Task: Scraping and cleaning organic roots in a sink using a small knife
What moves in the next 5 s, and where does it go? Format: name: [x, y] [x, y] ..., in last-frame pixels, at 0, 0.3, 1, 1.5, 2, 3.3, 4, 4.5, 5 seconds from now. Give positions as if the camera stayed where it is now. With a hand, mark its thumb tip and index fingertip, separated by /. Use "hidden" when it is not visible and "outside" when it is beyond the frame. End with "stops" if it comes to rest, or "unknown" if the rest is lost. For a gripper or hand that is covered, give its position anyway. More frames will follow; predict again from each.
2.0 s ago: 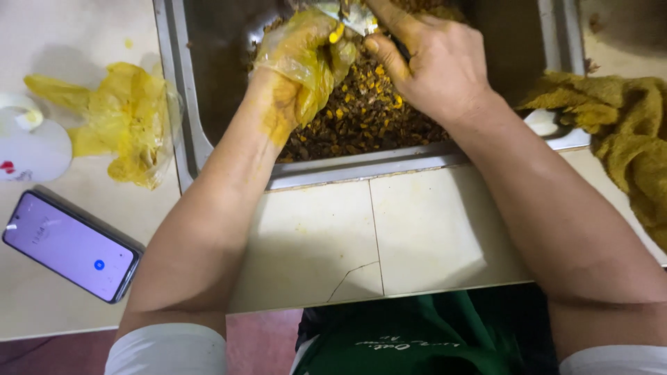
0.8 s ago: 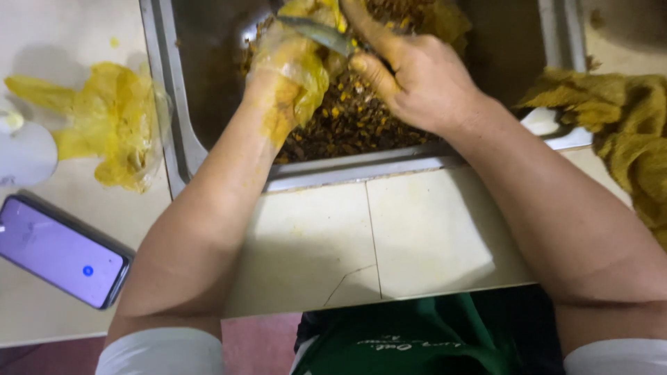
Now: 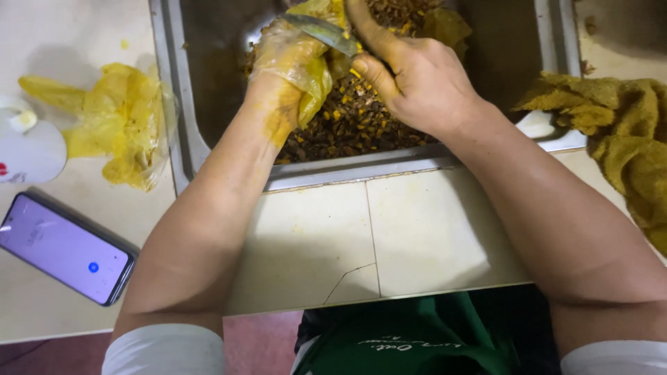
small knife: [350, 46] [351, 36] [351, 24] [392, 47] [384, 21] [347, 54] [352, 50] [351, 32] [364, 28]
orange turmeric root: [345, 28] [350, 27] [354, 37] [353, 29] hidden [342, 29] [346, 32] [353, 30] [361, 31]
left hand: [342, 25]/[329, 26] [342, 24]/[332, 20] [350, 35]/[342, 27] [350, 28]/[356, 18] [328, 13]/[330, 1] [326, 25]/[333, 25] [340, 28]/[337, 19] [347, 33]/[342, 2] [356, 39]/[355, 3]
right hand: [360, 62]/[354, 2] [362, 57]/[362, 1] [365, 46]/outside [388, 8]/[400, 44] [383, 12]/outside [356, 70]/[349, 4] [357, 64]/outside [363, 54]/outside [373, 46]/outside

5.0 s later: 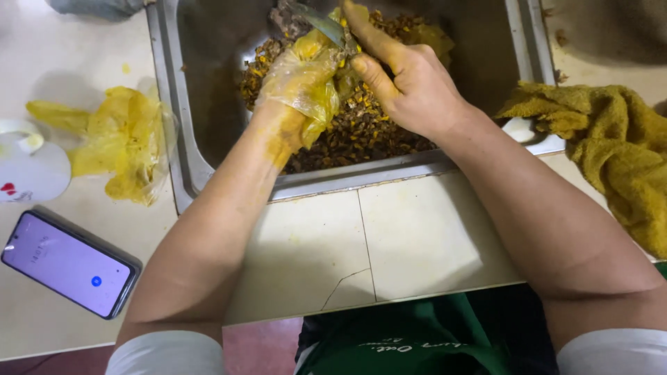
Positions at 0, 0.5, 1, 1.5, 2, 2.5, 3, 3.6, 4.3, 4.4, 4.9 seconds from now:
small knife: [346, 42] [380, 58] [362, 38] [342, 44] [337, 62] [328, 66] [332, 52] [338, 51] [338, 47] [344, 37] [376, 53]
orange turmeric root: [345, 44] [333, 35] [337, 47] [331, 42] [327, 40] [323, 47] [329, 41] [340, 41] [342, 36] stops
left hand: [341, 52]/[339, 19] [326, 47]/[337, 15] [332, 41]/[334, 20] [320, 39]/[319, 24] [318, 28]/[320, 23] [309, 30]/[315, 22] [321, 37]/[322, 18] [329, 34]/[334, 5] [332, 40]/[332, 12] [335, 42]/[335, 15] [337, 44]/[339, 13]
right hand: [355, 59]/[351, 6] [376, 15]/[381, 50] [362, 34]/[349, 33] [349, 51]/[334, 14] [338, 74]/[339, 9] [334, 80]/[323, 26] [336, 68]/[331, 13] [345, 60]/outside [347, 58]/outside [349, 52]/outside [370, 21]/[377, 52]

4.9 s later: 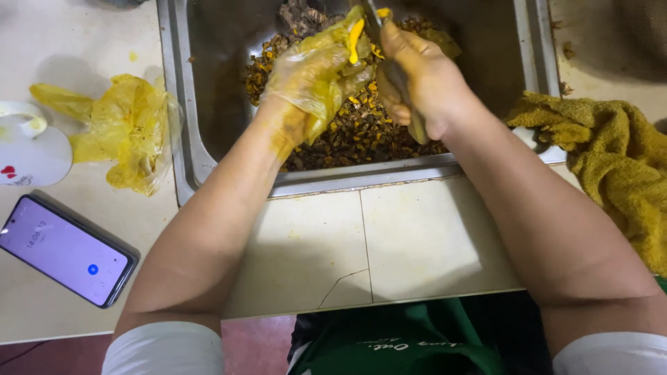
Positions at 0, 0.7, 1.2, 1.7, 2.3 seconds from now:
small knife: [390, 63] [351, 68] [350, 73] [348, 75] [348, 61]
orange turmeric root: [355, 40] [347, 39] [345, 45] [345, 55] [350, 53]
left hand: [350, 51]/[353, 21] [338, 43]/[341, 20] [336, 44]/[347, 23] [338, 42]/[349, 25] [340, 61]/[346, 33]
right hand: [386, 31]/[390, 62] [350, 78]/[362, 9] [359, 85]/[361, 12] [357, 89]/[354, 22] [359, 76]/[350, 24]

